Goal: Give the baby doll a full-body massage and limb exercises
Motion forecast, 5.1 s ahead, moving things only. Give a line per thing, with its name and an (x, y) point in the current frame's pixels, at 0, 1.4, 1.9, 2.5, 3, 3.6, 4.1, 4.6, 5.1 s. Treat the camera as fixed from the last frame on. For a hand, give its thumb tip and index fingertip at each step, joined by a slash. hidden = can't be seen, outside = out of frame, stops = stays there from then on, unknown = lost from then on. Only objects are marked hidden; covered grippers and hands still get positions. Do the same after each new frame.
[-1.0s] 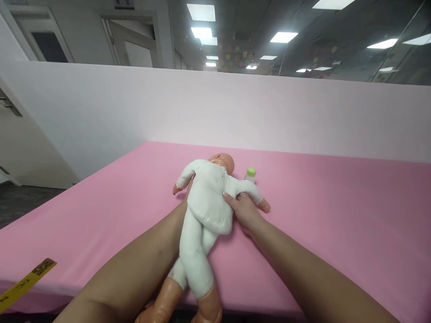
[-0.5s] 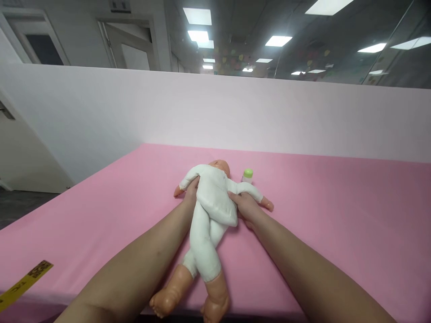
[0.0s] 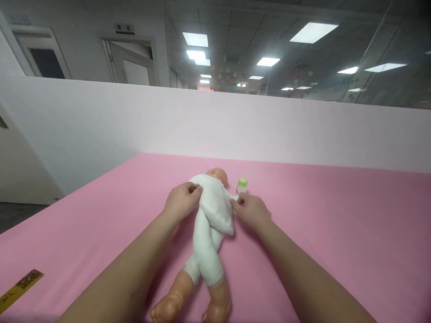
left hand: (203, 186)/(201, 191) (211, 233)/(208, 188) (205, 235)/(209, 189) (219, 224)/(211, 191) (215, 226)/(217, 199) (212, 225)/(214, 226) (211, 221)/(214, 219) (212, 220)/(216, 211) (217, 225)/(214, 219)
right hand: (231, 202)/(240, 211) (213, 235)/(217, 198) (229, 240)/(219, 199) (221, 223)/(218, 197) (221, 223)/(218, 199) (222, 227)/(224, 228) (224, 222)/(220, 216) (221, 222)/(218, 214) (224, 222)/(219, 217)

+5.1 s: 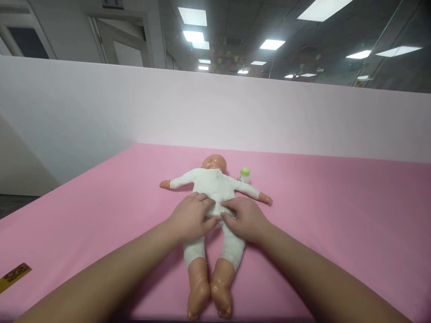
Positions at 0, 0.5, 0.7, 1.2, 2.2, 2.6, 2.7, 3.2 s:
baby doll in white suit: (214, 204) (214, 203) (213, 205) (214, 215) (214, 225) stops
left hand: (217, 217)/(214, 211) (219, 220)/(215, 196) (221, 216)/(212, 207) (211, 206)/(211, 203) (214, 203)/(204, 212) (213, 208)/(216, 197) (213, 209)/(216, 200) (213, 208)/(214, 185)
right hand: (224, 214)/(219, 209) (222, 214)/(223, 195) (220, 216)/(220, 205) (224, 209)/(220, 203) (222, 208)/(219, 203) (219, 212)/(217, 197) (218, 212)/(216, 199) (218, 208)/(220, 189)

